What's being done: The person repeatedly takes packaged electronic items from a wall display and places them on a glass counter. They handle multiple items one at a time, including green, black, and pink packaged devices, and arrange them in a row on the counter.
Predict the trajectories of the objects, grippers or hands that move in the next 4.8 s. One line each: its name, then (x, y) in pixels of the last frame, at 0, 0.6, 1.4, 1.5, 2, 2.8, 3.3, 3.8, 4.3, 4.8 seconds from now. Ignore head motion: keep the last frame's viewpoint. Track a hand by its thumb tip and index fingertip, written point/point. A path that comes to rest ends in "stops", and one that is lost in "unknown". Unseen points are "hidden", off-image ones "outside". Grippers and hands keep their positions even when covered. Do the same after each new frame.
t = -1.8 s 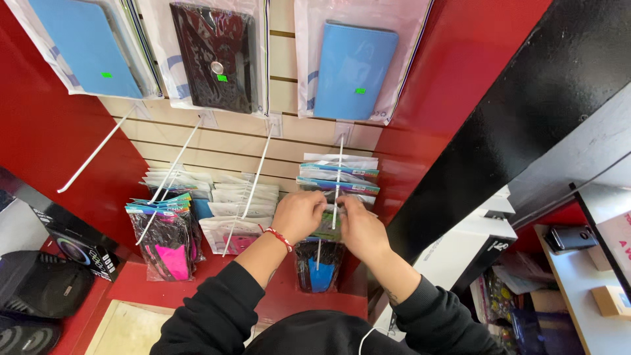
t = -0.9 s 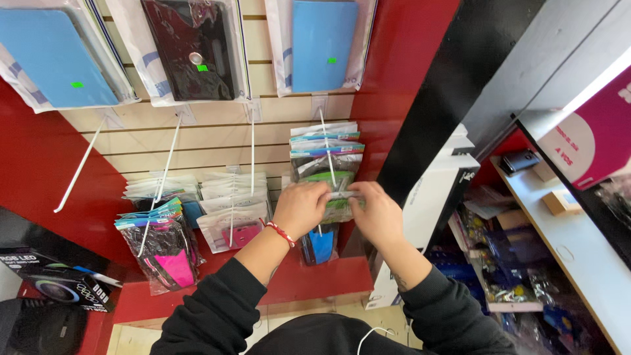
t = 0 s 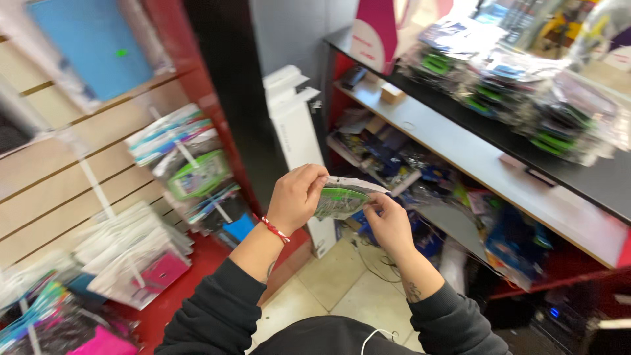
green armband in clear bag: (343, 200) (513, 219) outside outside (628, 186) outside stops
left hand: (325, 177)/(328, 178) (533, 191)/(532, 191) (604, 234)/outside (594, 241)/(626, 215) (606, 230)/(614, 199) (563, 222)/(584, 203) (459, 270)/(456, 276) (397, 294)/(398, 296) (291, 284)/(295, 280) (200, 214)/(202, 208)
right hand: (364, 209)/(362, 203) (531, 234)/(525, 229) outside outside (616, 215)/(621, 201) (594, 225)/(591, 209) (509, 272)/(497, 267) (440, 290)/(431, 290) (323, 265)/(315, 267) (230, 191)/(215, 178)

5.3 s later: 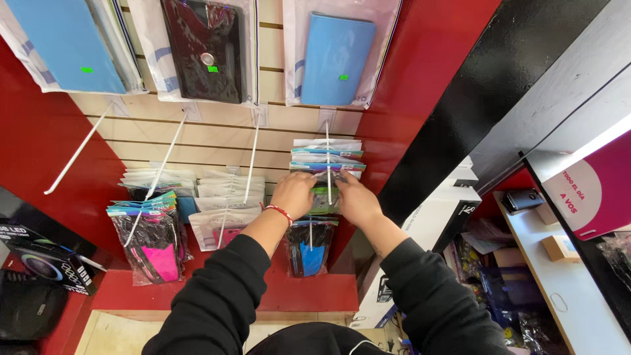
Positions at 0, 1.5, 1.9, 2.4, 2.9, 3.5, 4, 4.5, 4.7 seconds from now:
green armband in clear bag: (323, 195) (358, 257) (440, 317) outside outside outside outside outside outside
left hand: (312, 195)/(316, 186) (340, 238)/(356, 244) (427, 288)/(440, 300) outside outside outside outside outside outside
right hand: (341, 194)/(336, 183) (385, 270)/(382, 257) (472, 345)/(468, 326) outside outside outside outside outside outside

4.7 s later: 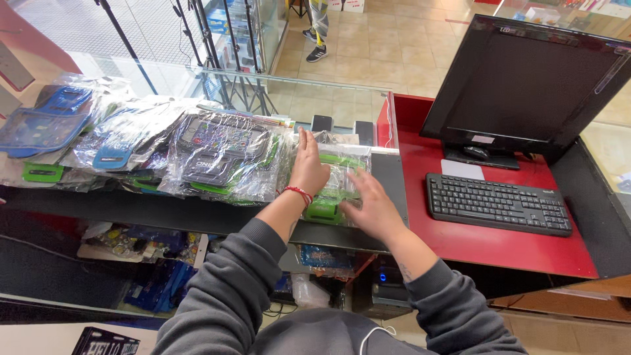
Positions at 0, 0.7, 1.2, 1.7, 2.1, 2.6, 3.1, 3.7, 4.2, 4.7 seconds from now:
left hand: (323, 172)/(309, 133) (336, 199)/(320, 175) (302, 243)/(306, 230) outside outside outside outside outside outside outside
right hand: (339, 200)/(350, 172) (330, 213)/(326, 184) (318, 241)/(312, 232) (286, 328)/(279, 329) outside outside outside outside outside outside

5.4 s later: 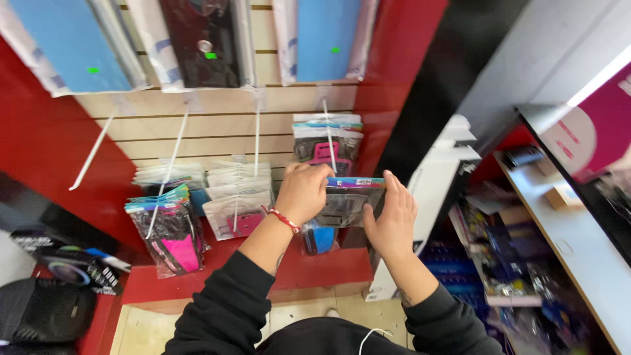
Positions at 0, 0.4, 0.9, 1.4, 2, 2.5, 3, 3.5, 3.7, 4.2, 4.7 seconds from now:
gray-black armband in clear bag: (347, 202) (406, 242) (566, 349) outside outside outside outside outside stops
left hand: (325, 182)/(332, 178) (393, 207)/(401, 203) (570, 296)/(583, 301) outside outside outside outside outside outside outside (318, 314)/(324, 306)
right hand: (366, 210)/(383, 174) (434, 259)/(439, 254) outside outside outside outside outside outside outside outside (378, 315)/(369, 308)

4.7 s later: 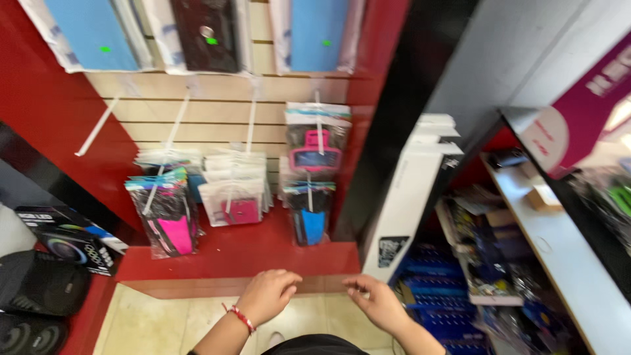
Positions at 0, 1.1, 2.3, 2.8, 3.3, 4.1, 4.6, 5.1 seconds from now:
pink armband in clear bag: (315, 153) (312, 152) (316, 187) (349, 204) (462, 269) outside outside outside
left hand: (293, 287)/(299, 281) (311, 130)/(312, 128) (313, 166)/(315, 165) (350, 177)/(350, 181) (479, 237)/(472, 236) outside outside outside
right hand: (349, 290)/(341, 284) (323, 136)/(319, 122) (330, 166)/(327, 163) (384, 214)/(388, 199) (485, 294)/(492, 298) outside outside outside

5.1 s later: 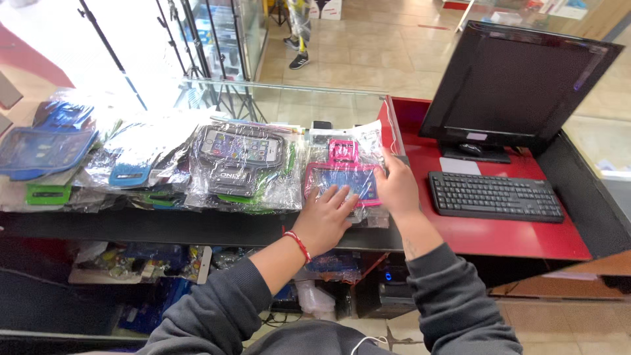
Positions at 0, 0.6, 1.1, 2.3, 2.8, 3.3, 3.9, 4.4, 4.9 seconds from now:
left hand: (349, 223)/(357, 195) (348, 221)/(347, 196) (286, 295)/(287, 281) outside outside outside outside outside outside
right hand: (375, 170)/(382, 152) (355, 191)/(345, 180) (331, 282)/(323, 285) outside outside outside outside outside outside

